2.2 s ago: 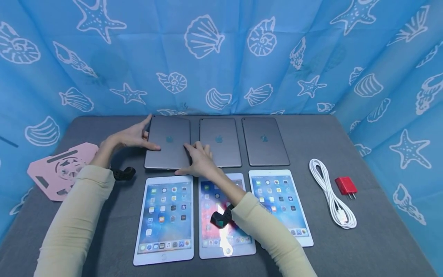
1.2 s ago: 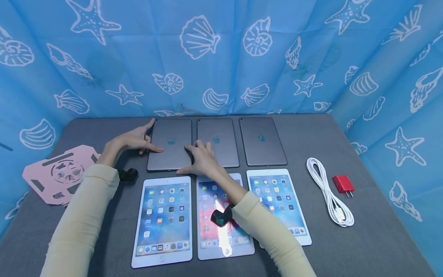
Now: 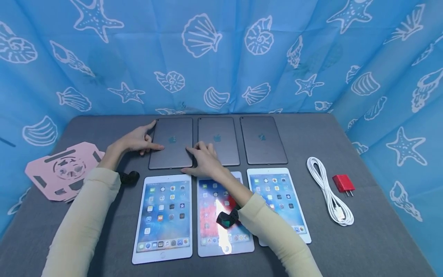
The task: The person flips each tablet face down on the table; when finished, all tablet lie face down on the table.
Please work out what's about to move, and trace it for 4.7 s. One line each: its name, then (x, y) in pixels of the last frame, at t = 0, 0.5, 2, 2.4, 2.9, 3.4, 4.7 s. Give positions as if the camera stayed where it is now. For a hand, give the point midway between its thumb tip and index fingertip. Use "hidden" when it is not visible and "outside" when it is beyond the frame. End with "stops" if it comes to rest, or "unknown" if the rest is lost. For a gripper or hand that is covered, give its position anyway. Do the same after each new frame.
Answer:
white and gold tablet with blue wallpaper: (277, 203) (277, 203) (277, 205) (278, 204) (278, 204) (278, 205) (287, 199)
left hand: (164, 132) (178, 137) (259, 180) (262, 180) (263, 181) (263, 181) (271, 179)
right hand: (188, 158) (211, 174) (301, 222) (300, 227) (300, 225) (300, 225) (305, 216)

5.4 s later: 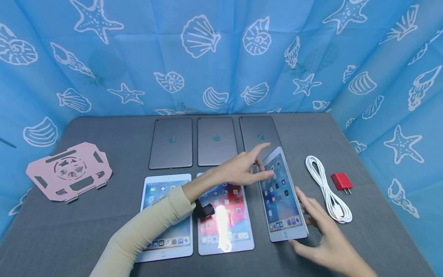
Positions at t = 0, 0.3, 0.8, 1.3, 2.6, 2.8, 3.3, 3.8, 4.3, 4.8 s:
white and gold tablet with blue wallpaper: (280, 196) (280, 196) (274, 196) (265, 195) (264, 197) (265, 198) (267, 200) (268, 200) (269, 201) (273, 198)
left hand: (276, 160) (280, 157) (277, 158) (267, 159) (252, 169) (252, 170) (252, 174) (253, 176) (254, 177) (257, 177)
right hand: (296, 215) (292, 215) (283, 217) (272, 224) (279, 224) (283, 224) (285, 225) (286, 227) (288, 226) (294, 221)

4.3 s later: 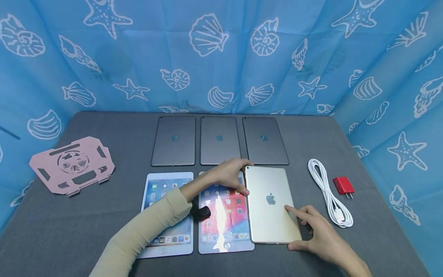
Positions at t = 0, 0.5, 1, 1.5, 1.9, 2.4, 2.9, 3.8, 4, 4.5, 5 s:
white and gold tablet with blue wallpaper: (271, 202) (275, 200) (280, 202) stops
left hand: (257, 178) (259, 177) (263, 180) (263, 183) (264, 183) (254, 183) (223, 178) (213, 184) stops
right hand: (290, 228) (295, 223) (301, 225) (301, 229) (288, 221) (271, 221) (258, 224) (251, 231) (248, 229) stops

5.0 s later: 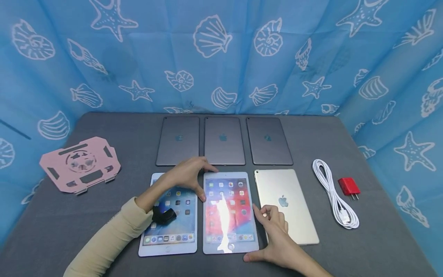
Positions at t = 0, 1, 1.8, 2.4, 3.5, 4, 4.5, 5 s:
white and gold tablet with red wallpaper: (229, 211) (231, 209) (239, 209) (245, 207) (242, 205) (229, 205) (225, 206) (226, 207)
left hand: (218, 186) (218, 187) (225, 184) (235, 183) (243, 163) (240, 159) (230, 167) (227, 170)
right hand: (250, 230) (252, 225) (259, 222) (263, 221) (250, 221) (234, 226) (231, 228) (232, 229)

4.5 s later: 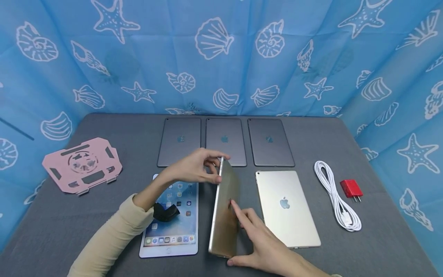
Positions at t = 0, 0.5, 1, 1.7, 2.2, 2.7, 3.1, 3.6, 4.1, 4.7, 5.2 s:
left hand: (231, 168) (229, 171) (221, 178) (218, 186) (218, 184) (219, 185) (219, 185) (218, 186) (193, 185) (161, 179) (163, 186)
right hand: (232, 229) (233, 230) (240, 234) (243, 236) (244, 233) (243, 232) (243, 232) (232, 232) (218, 228) (196, 235) (191, 236)

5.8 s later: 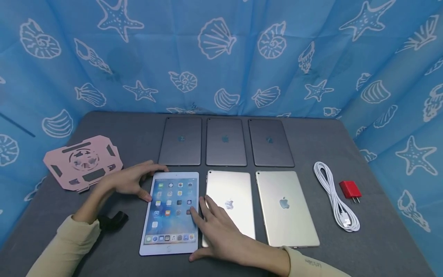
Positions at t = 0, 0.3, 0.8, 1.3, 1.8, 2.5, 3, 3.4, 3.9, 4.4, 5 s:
white and gold tablet with blue wallpaper: (172, 212) (171, 211) (172, 212) (176, 207) (184, 204) (191, 203) (193, 203) (190, 202) (184, 204) (176, 205) (168, 206)
left hand: (166, 186) (166, 186) (166, 186) (170, 185) (180, 181) (193, 182) (197, 182) (195, 164) (193, 166) (176, 168) (162, 172)
right hand: (192, 234) (196, 228) (196, 227) (197, 217) (200, 215) (200, 218) (197, 220) (192, 221) (188, 224) (188, 231) (187, 234)

